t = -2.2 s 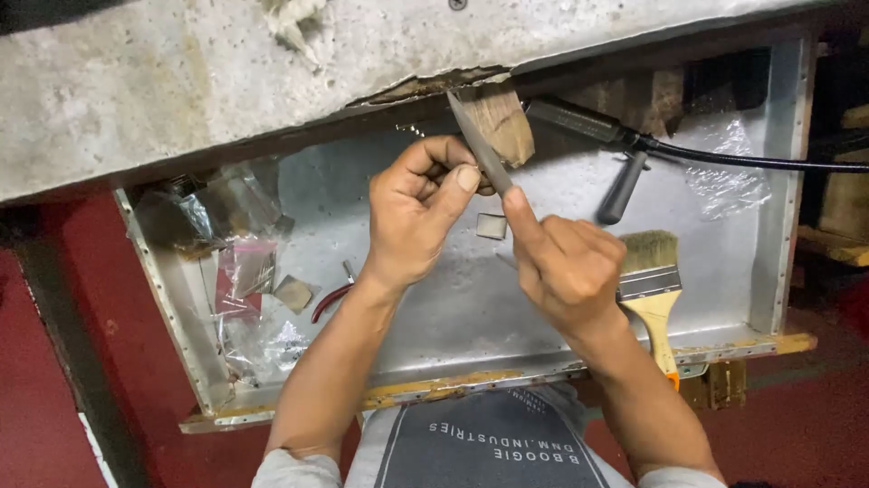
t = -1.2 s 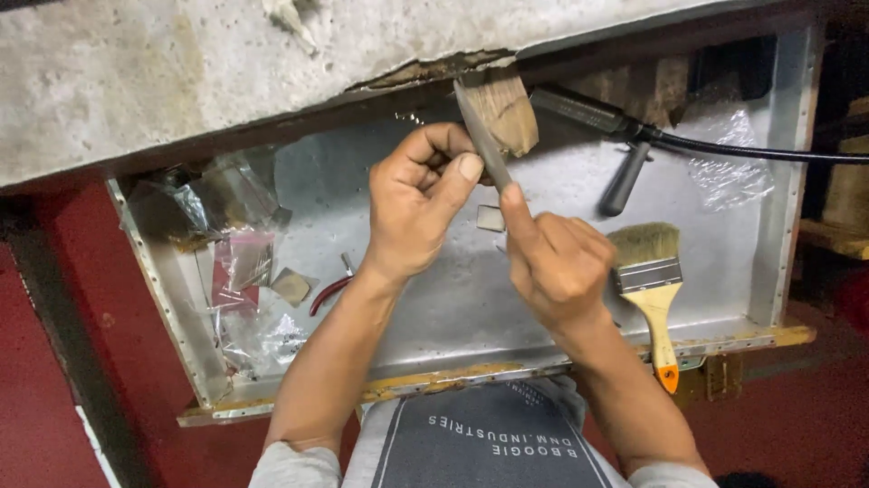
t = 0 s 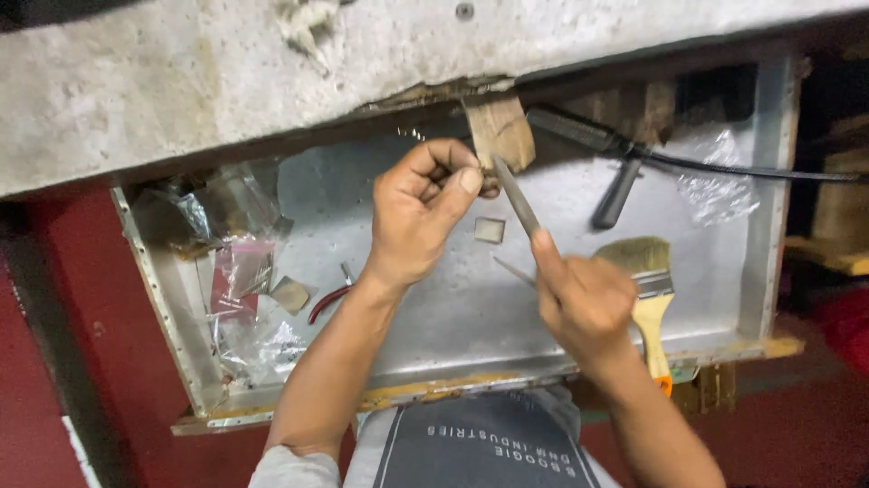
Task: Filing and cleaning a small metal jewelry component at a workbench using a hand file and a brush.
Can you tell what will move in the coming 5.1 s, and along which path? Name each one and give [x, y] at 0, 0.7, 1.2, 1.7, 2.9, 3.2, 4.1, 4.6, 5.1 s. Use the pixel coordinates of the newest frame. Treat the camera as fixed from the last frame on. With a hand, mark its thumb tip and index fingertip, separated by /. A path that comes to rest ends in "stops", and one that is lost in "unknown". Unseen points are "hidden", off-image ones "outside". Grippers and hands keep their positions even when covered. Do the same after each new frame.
large pointed metal hand file: [528, 220] [513, 209] [526, 217] [507, 185] [549, 224] [527, 189] [522, 174] [557, 221] [611, 221]
small metal jewelry piece: [489, 175] [488, 174] [487, 173] hidden [488, 173] hidden hidden [488, 174] [450, 240]
left hand: [475, 171]/[476, 164] [474, 174]/[478, 164] [476, 172]/[480, 163] [473, 173]/[475, 163] [472, 171]/[476, 164] [472, 171]/[475, 162] [472, 171]/[473, 162] [473, 173]/[474, 160] [435, 241]/[433, 231]
right hand: [553, 250]/[532, 232] [542, 244]/[517, 225] [557, 255]/[533, 237] [542, 228]/[510, 205] [562, 257]/[536, 240] [554, 229]/[520, 208] [536, 215]/[504, 190] [563, 254]/[539, 235] [585, 249]/[590, 226]

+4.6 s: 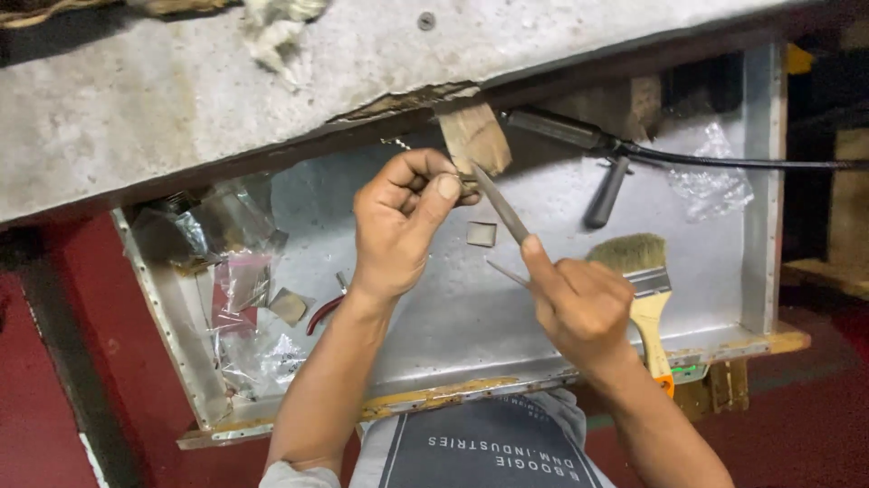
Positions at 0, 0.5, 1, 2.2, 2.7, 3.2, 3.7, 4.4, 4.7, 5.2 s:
large pointed metal hand file: [515, 225] [577, 222] [568, 273] [568, 273] [568, 273] [568, 273] [568, 273] [568, 273] [568, 273] [576, 262]
small metal jewelry piece: [467, 180] [434, 247] [431, 277] hidden [445, 279] [456, 305] [483, 331] [478, 322] [471, 311] [473, 319]
paintbrush with orange-tipped handle: [645, 302] [645, 302] [645, 302] [555, 345] [572, 271] [662, 280] stops
left hand: [451, 180]/[453, 168] [419, 248]/[418, 238] [413, 280]/[421, 272] [424, 300]/[422, 301] [435, 295]/[430, 287] [444, 310]/[442, 304] [471, 328]/[470, 318] [471, 332]/[470, 320] [467, 320]/[464, 310] [468, 326]/[465, 314]
right hand: [547, 256]/[521, 238] [572, 250]/[574, 227] [658, 353]/[674, 311] [493, 330]/[498, 303] [547, 275]/[554, 264] [699, 301]/[661, 278] [501, 348]/[518, 329] [557, 304]/[557, 308] [574, 315]/[592, 288] [598, 301]/[594, 287]

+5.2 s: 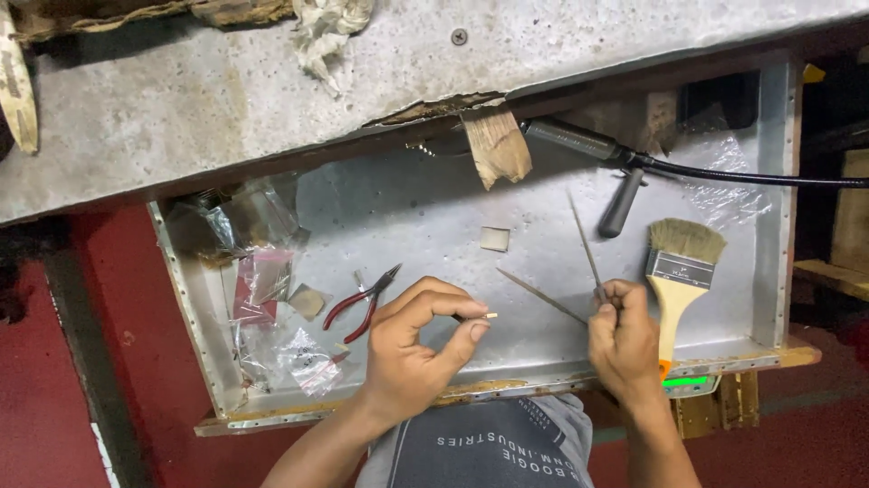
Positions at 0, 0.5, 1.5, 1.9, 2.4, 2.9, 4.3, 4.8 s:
large pointed metal hand file: [591, 260] [558, 256] [594, 188] [559, 151] [527, 148] [560, 145] [603, 165] [557, 162]
small metal jewelry piece: [489, 316] [502, 321] [487, 187] hidden hidden hidden [487, 185] [487, 186]
left hand: [483, 321]/[481, 311] [505, 333]/[495, 309] [479, 189]/[471, 195] [478, 185]/[468, 191] [479, 189]/[469, 193] [478, 190]/[470, 192] [481, 188]/[472, 195] [481, 186]/[466, 197]
right hand: [608, 308]/[604, 294] [513, 320]/[508, 322] [577, 296]/[581, 277] [570, 275]/[563, 258] [577, 273]/[562, 261] [586, 276]/[571, 264] [602, 284]/[581, 274] [557, 252]/[541, 236]

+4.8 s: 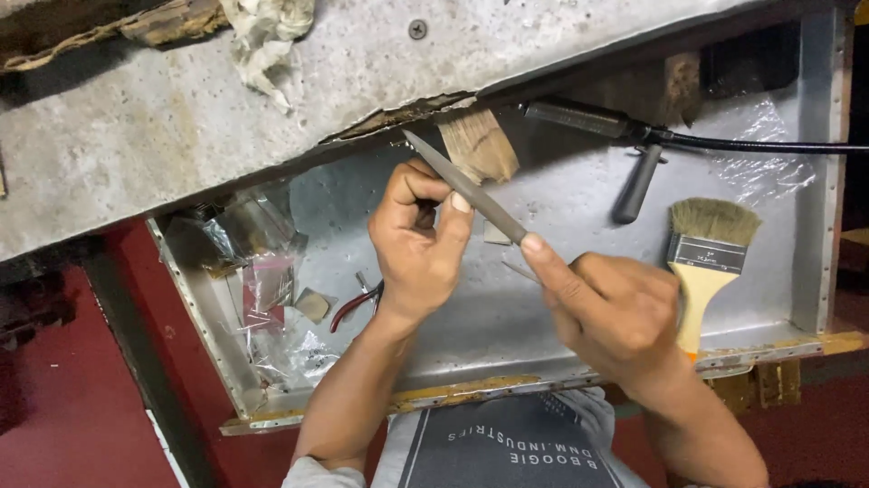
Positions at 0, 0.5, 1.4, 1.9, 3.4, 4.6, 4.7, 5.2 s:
large pointed metal hand file: [496, 214] [544, 246] [548, 254] [502, 208] [563, 248] [542, 248] [515, 225] [549, 251]
small metal jewelry piece: [470, 191] [471, 192] [470, 188] [502, 282] [476, 200] [475, 202] [467, 211] [474, 201]
left hand: [463, 192]/[450, 204] [464, 196]/[456, 201] [462, 194]/[457, 203] [508, 301]/[498, 256] [472, 201]/[461, 207] stops
right hand: [556, 254]/[535, 241] [609, 286]/[581, 276] [580, 300]/[570, 285] [523, 273]/[519, 278] [598, 290]/[591, 288] [575, 300]/[578, 275] [561, 272]/[543, 259] [583, 298]/[571, 282]

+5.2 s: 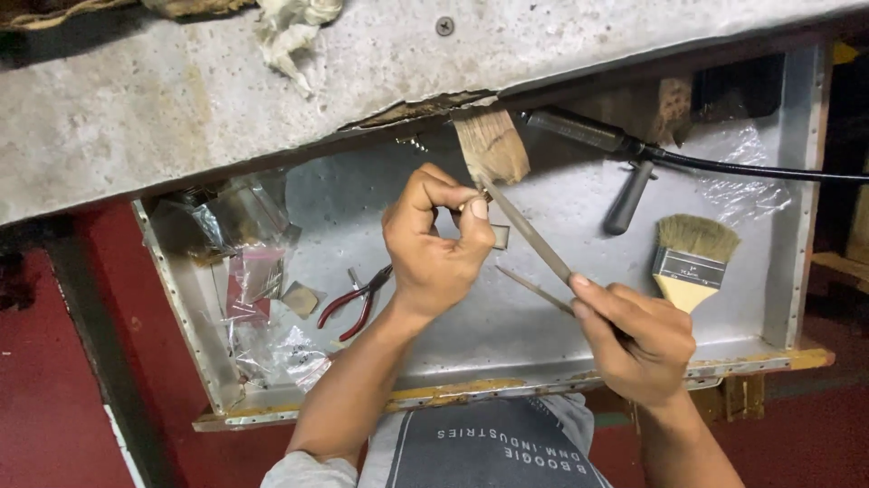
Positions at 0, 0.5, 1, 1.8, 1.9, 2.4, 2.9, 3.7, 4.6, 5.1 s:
large pointed metal hand file: [546, 252] [513, 190] [504, 182] [517, 233] [528, 234] [515, 231] [525, 240] [533, 248] [530, 243] [510, 223]
small metal jewelry piece: [478, 198] [516, 276] [504, 246] [476, 193] [479, 189] [479, 185] stops
left hand: [475, 198]/[470, 201] [515, 277]/[509, 275] [495, 247]/[483, 253] [471, 201]/[478, 205] [472, 195]/[468, 212] [488, 190]/[463, 223] [482, 184]/[454, 230] stops
right hand: [577, 299]/[566, 283] [536, 268]/[525, 274] [533, 254]/[518, 249] [546, 284]/[547, 265] [557, 290]/[556, 274] [549, 282]/[546, 267] [564, 283]/[560, 265] [572, 296]/[569, 274] [568, 291]/[569, 275] [557, 273]/[543, 257]

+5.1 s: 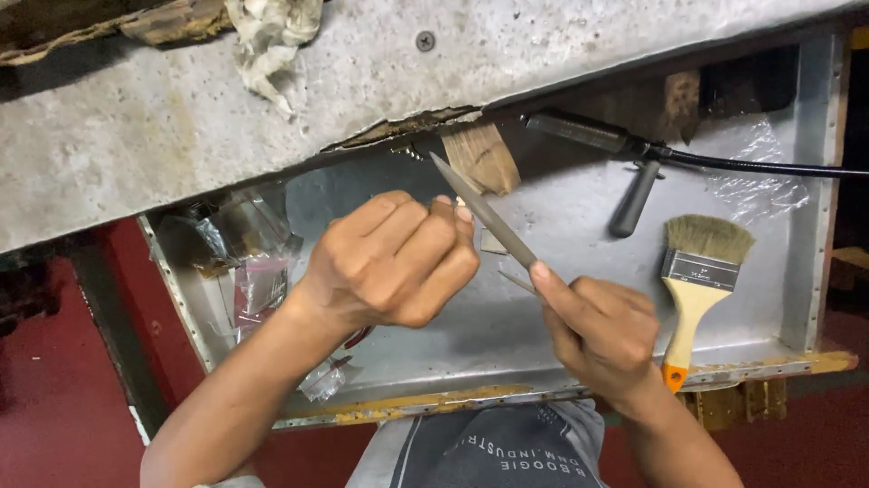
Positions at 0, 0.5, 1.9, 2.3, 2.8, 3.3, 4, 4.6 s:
large pointed metal hand file: [504, 233] [524, 266] [523, 264] [502, 232] [526, 258] [529, 257] [540, 262] [506, 220]
small metal jewelry piece: [460, 202] [465, 204] [463, 202] [463, 202] [465, 205] [465, 205] [465, 205] [474, 240]
left hand: [464, 203]/[439, 249] [465, 208]/[443, 260] [462, 204]/[432, 266] [463, 202]/[432, 253] [467, 209]/[439, 245] [468, 211]/[441, 237] [468, 212]/[441, 240] [474, 255]/[474, 257]
right hand: [553, 284]/[538, 268] [579, 312]/[558, 304] [561, 308]/[559, 299] [541, 281]/[537, 271] [555, 309]/[557, 290] [567, 308]/[570, 283] [580, 305]/[582, 284] [530, 283]/[533, 252]

